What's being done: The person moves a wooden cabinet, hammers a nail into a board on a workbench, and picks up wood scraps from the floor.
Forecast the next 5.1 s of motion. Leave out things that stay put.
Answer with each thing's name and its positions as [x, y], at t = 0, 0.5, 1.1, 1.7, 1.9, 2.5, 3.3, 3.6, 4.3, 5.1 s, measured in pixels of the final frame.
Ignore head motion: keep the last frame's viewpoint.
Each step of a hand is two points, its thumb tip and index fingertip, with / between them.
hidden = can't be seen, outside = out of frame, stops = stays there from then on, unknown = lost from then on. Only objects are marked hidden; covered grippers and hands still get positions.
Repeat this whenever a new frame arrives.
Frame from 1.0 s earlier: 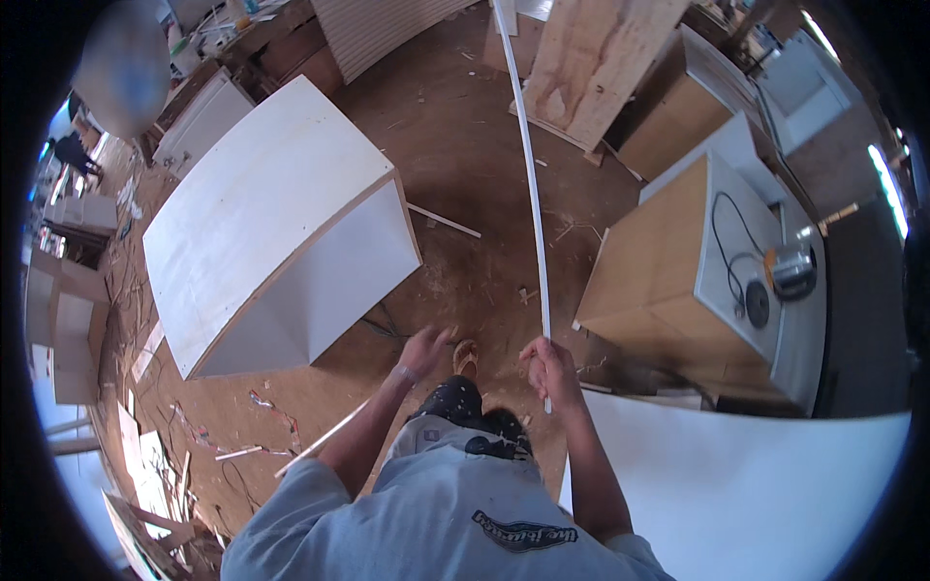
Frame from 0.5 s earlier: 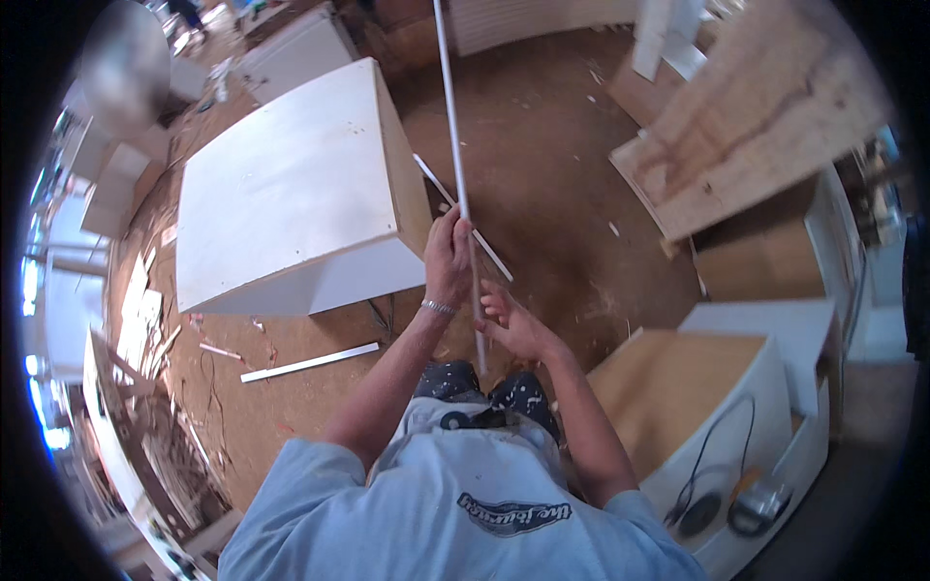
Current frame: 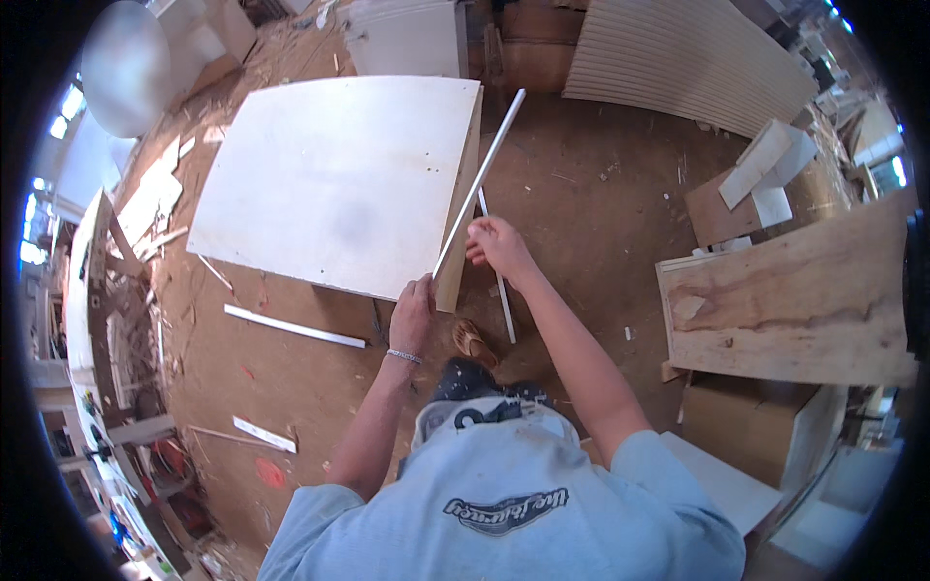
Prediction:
long white-faced wooden strip: [461, 218] [466, 223] [451, 209] [449, 200] [447, 199] [459, 180] [465, 156] [470, 140] [406, 265] [424, 132]
left hand: [430, 288]/[429, 274] [450, 272]/[446, 256] [443, 263]/[436, 255] [441, 253]/[435, 246] [441, 253]/[433, 245] [447, 228]/[452, 197] [444, 230]/[443, 202] [468, 208]/[453, 199] [406, 233]/[398, 228] [489, 172]/[484, 177]
right hand: [471, 227]/[472, 228] [466, 193]/[465, 196] [446, 192]/[460, 198] [446, 193]/[460, 197] [445, 192]/[460, 197] [467, 162]/[477, 171] [482, 76]/[481, 78] [488, 26]/[485, 32] [472, 207]/[448, 195] [456, 85]/[439, 87]

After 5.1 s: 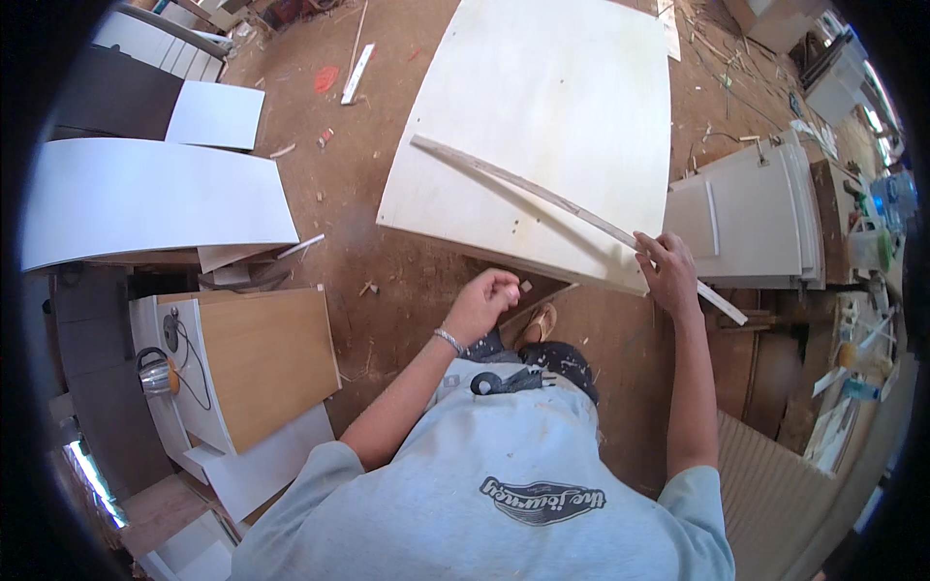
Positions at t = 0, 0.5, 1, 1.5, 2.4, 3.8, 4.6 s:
long white-faced wooden strip: [589, 216] [598, 192] [586, 160] [590, 153] stops
plastic bottle of amber glue: [863, 360] [863, 360] [863, 360] [863, 360] hidden [875, 416] hidden
glue-stained flat spreader: hidden hidden [900, 368] [896, 369] hidden [872, 448] hidden
left hand: [510, 289]/[512, 283] [546, 216]/[546, 195] [534, 155]/[529, 139] [831, 340]/[852, 322] [869, 371]/[864, 347] [804, 408]/[803, 385] [787, 442]/[775, 444]
right hand: [643, 256]/[639, 234] [656, 198]/[650, 181] [795, 322]/[807, 319] [872, 390]/[891, 374] [893, 363]/[891, 363] [850, 406]/[851, 426] [736, 329]/[736, 329]

